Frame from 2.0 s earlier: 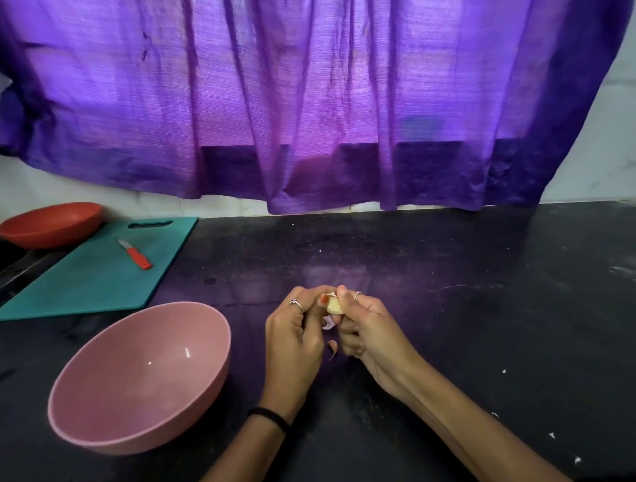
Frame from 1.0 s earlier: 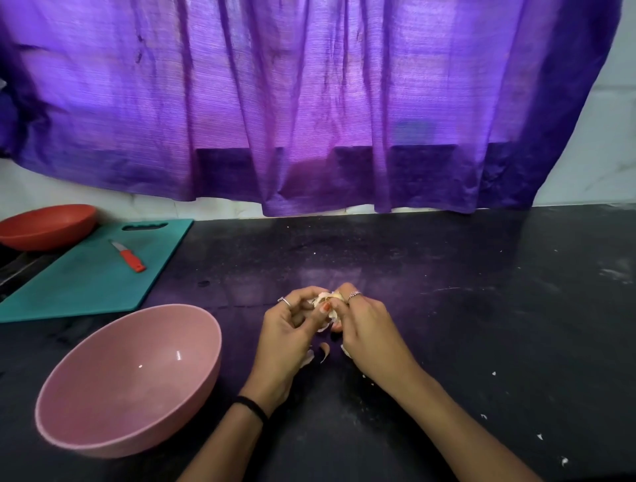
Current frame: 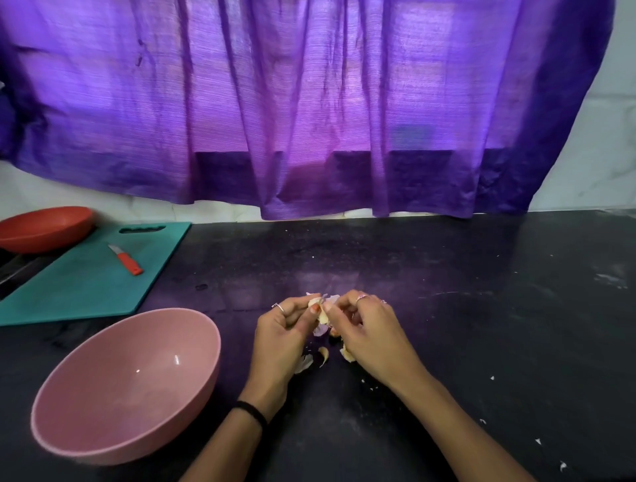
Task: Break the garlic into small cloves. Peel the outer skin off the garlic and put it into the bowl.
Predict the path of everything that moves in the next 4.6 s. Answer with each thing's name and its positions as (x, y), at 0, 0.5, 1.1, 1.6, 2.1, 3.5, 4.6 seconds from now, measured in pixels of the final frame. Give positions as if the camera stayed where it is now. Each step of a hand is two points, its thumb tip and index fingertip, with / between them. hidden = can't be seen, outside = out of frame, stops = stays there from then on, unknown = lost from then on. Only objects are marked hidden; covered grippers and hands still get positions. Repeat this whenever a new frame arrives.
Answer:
garlic bulb: (320, 309) (322, 308) (321, 306) (323, 305) (330, 310) (350, 328) (336, 339)
left hand: (318, 309)/(324, 297) (318, 300)/(331, 301) (318, 303)/(328, 293) (318, 303)/(325, 296) (322, 307)/(334, 299) (276, 316)/(287, 292) (296, 340)/(308, 345)
right hand: (321, 300)/(327, 317) (331, 298)/(320, 319) (314, 303)/(303, 313) (327, 311)/(313, 309) (332, 299)/(327, 319) (379, 274)/(360, 295) (338, 340)/(326, 337)

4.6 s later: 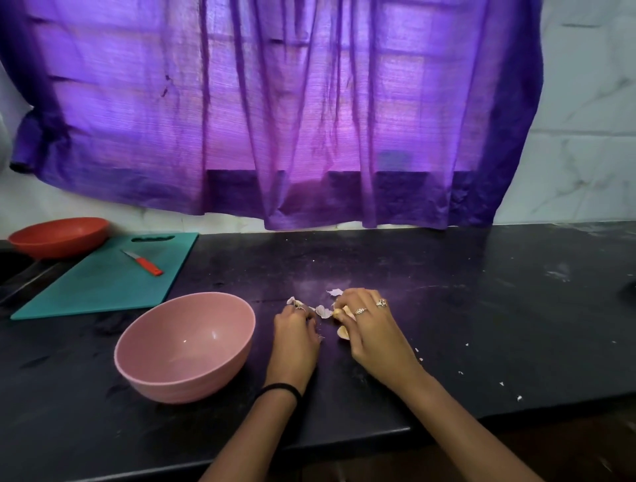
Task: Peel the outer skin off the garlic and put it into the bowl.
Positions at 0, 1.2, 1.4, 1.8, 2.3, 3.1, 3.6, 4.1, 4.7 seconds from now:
small garlic clove: hidden (341, 339) (344, 332) (346, 359) (343, 367) (345, 306) (340, 315) (336, 321) (334, 321)
left hand: (308, 321)/(318, 324) (313, 324)/(322, 319) (309, 320)/(321, 317) (316, 320)/(325, 320) (314, 320)/(324, 320) (303, 315)/(314, 314) (328, 320)/(338, 311) (335, 323)/(341, 313) (328, 322)/(336, 312)
right hand: (344, 316)/(335, 313) (344, 340)/(341, 338) (345, 335)/(345, 332) (350, 363)/(346, 362) (350, 366)/(344, 369) (364, 327)/(353, 329) (346, 320)/(335, 310) (338, 317)/(339, 320) (335, 317)/(333, 320)

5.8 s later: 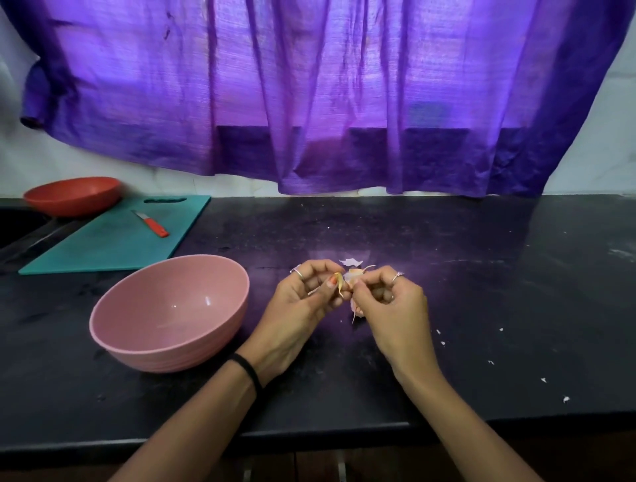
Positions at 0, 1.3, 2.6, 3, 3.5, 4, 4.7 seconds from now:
small garlic clove: (339, 281) (346, 288) (347, 300) (351, 301) (347, 287) (350, 300) (348, 294)
left hand: (336, 280)/(344, 270) (346, 296)/(345, 288) (348, 304)/(350, 296) (345, 301)/(353, 297) (342, 293)/(342, 286) (349, 305)/(348, 298) (344, 300)/(346, 293)
right hand: (353, 282)/(350, 285) (347, 292)/(347, 292) (348, 302)/(350, 308) (352, 295)/(343, 303) (358, 285)/(348, 277) (350, 297)/(349, 302) (367, 285)/(352, 290)

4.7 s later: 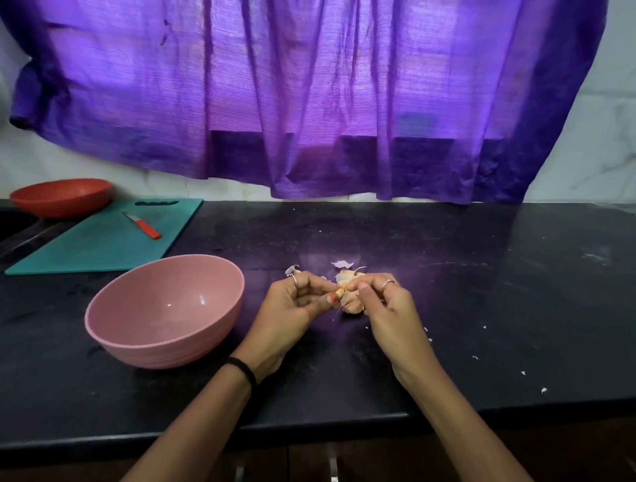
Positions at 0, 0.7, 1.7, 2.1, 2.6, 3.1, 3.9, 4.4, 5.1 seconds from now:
small garlic clove: (340, 293) (339, 295) (333, 286) (338, 289) (338, 291) (324, 283) (336, 289) (337, 293) (341, 293)
left hand: (337, 299)/(339, 292) (337, 298)/(338, 288) (328, 285)/(330, 280) (337, 291)/(337, 283) (338, 292)/(337, 283) (317, 283)/(324, 274) (333, 287)/(342, 283) (334, 290)/(344, 293) (335, 292)/(353, 286)
right hand: (358, 285)/(344, 289) (342, 294)/(341, 303) (340, 292)/(341, 291) (342, 291)/(345, 291) (341, 295)/(341, 298) (342, 296)/(347, 302) (341, 293)/(338, 292) (342, 292)/(339, 300) (346, 289)/(346, 295)

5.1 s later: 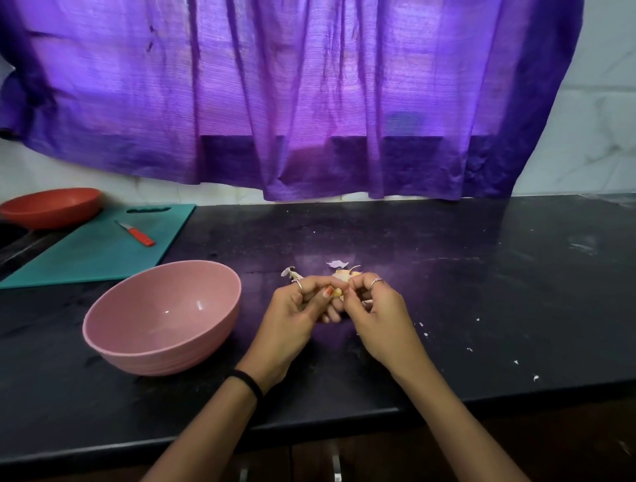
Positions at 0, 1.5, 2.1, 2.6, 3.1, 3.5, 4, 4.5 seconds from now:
small garlic clove: (337, 292) (319, 287) (330, 295) (333, 300) (331, 299) (329, 300) (330, 299) hidden
left hand: (331, 291)/(349, 285) (318, 291)/(323, 279) (328, 295)/(335, 282) (329, 299)/(340, 287) (328, 300)/(336, 276) (327, 301)/(333, 282) (326, 299)/(335, 287) (199, 276)/(215, 271)
right hand: (342, 288)/(342, 294) (360, 298)/(347, 307) (329, 301)/(332, 300) (331, 308)/(336, 309) (345, 297)/(345, 296) (353, 293)/(347, 282) (348, 295)/(355, 295) (352, 294)/(354, 293)

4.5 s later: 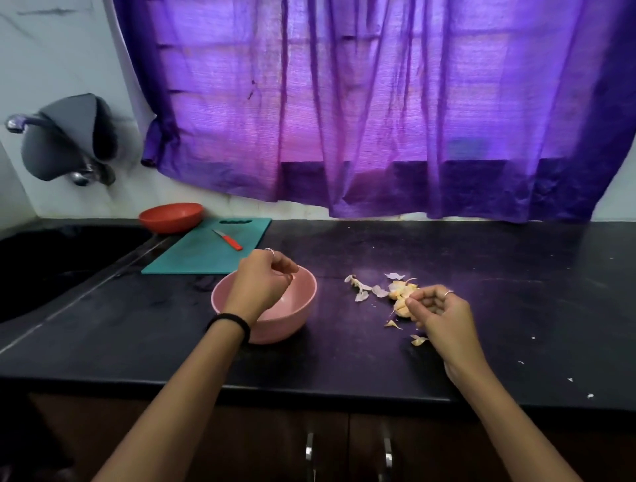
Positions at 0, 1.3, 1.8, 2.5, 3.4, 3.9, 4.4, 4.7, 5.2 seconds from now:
large garlic clove: (401, 309) (409, 299) (407, 301) (410, 291) (405, 298) (406, 300) (402, 299) stops
left hand: (285, 274)/(297, 271) (406, 302)/(409, 296) (406, 301)/(410, 296) (399, 295)/(410, 292) (406, 293)/(410, 291) (404, 296)/(406, 296) (400, 293)/(403, 298) stops

